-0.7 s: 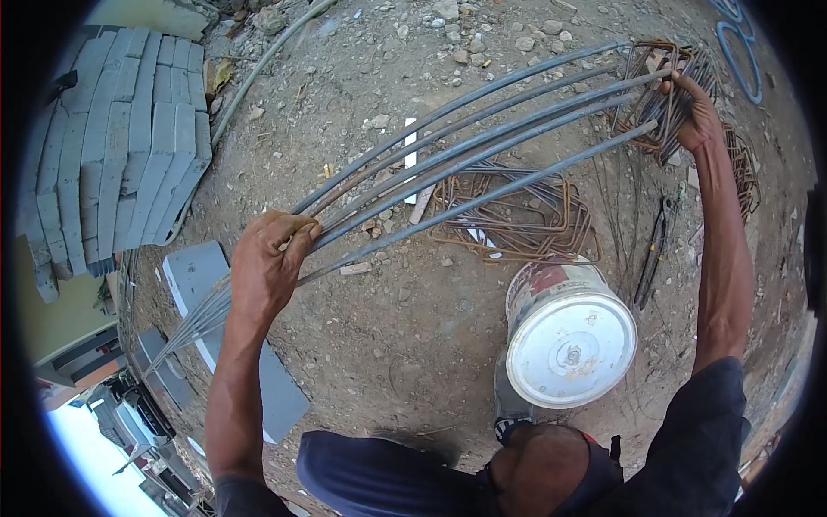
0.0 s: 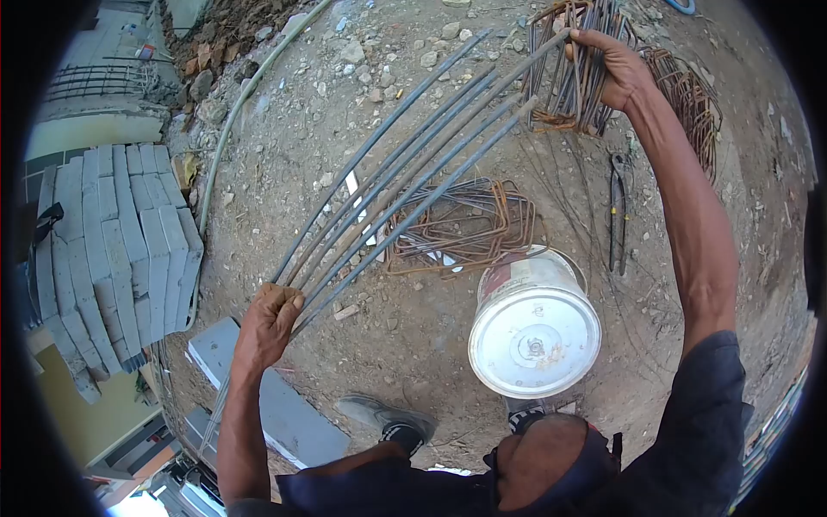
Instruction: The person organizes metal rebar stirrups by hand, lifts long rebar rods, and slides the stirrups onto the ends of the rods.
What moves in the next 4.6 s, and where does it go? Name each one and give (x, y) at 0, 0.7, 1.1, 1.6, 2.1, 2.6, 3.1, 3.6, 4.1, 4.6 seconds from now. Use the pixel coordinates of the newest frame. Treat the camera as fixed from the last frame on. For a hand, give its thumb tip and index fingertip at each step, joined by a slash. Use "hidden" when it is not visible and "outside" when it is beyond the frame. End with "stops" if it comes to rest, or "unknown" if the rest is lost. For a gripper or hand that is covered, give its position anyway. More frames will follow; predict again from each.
bundle of long grey rebar rods: (359, 220) (293, 299) (308, 282) (333, 253) (325, 249) (322, 259) (315, 265) (314, 263) (314, 263) (321, 254)
bundle of rusty rectangular rebar stirrups: (576, 65) (648, 244) (640, 275) (635, 279) (638, 281) (638, 279) (634, 279) (633, 277) (635, 278) (660, 248)
left hand: (300, 301)/(297, 302) (279, 310)/(278, 303) (274, 332)/(271, 328) (273, 341)/(269, 338) (272, 350)/(268, 345) (269, 283)/(267, 272) (275, 295)/(270, 295) (265, 306)/(263, 307) (263, 304)/(262, 313) (270, 296)/(272, 302)
right hand: (575, 34)/(568, 36) (656, 234)/(647, 227) (629, 271)/(622, 268) (626, 277)/(625, 273) (633, 276)/(633, 268) (630, 273)/(628, 269) (624, 271)/(622, 268) (624, 275)/(622, 273) (625, 274)/(624, 271) (663, 233)/(659, 229)

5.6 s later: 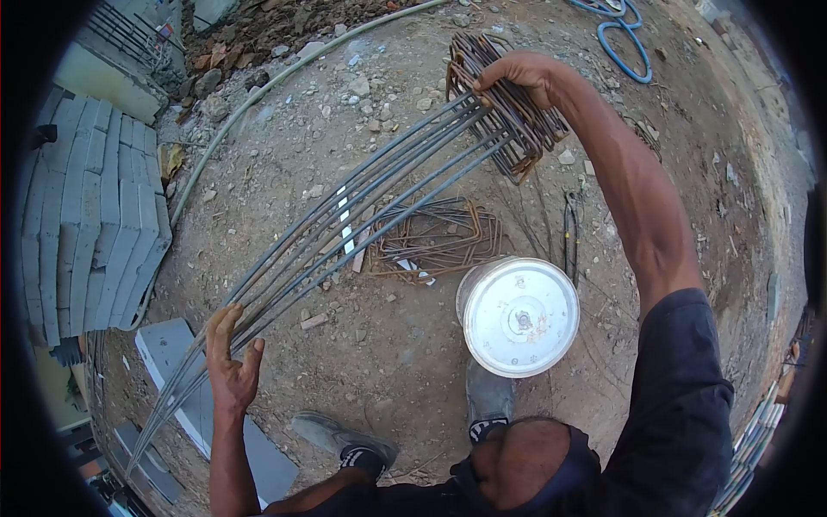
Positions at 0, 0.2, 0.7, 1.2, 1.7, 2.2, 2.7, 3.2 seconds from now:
bundle of long grey rebar rods: (317, 239) (312, 246) (305, 252) (314, 250) (302, 254) stops
bundle of rusty rectangular rebar stirrups: (504, 106) (495, 115) (492, 123) (493, 126) (468, 138) (467, 144) (472, 142) (462, 148)
left hand: (260, 341)/(239, 311) (260, 341)/(237, 310) (273, 358)/(253, 326) (277, 347)/(262, 309) (280, 337)/(266, 301) (466, 177)/(445, 169) (467, 154)/(463, 149) (469, 157)/(459, 142)
right hand: (478, 86)/(476, 92) (471, 101)/(470, 102) (476, 108)/(473, 105) (477, 111)/(473, 109) (439, 124)/(439, 127) (442, 129)/(440, 129) (441, 118)/(437, 121) (452, 125)/(454, 123)

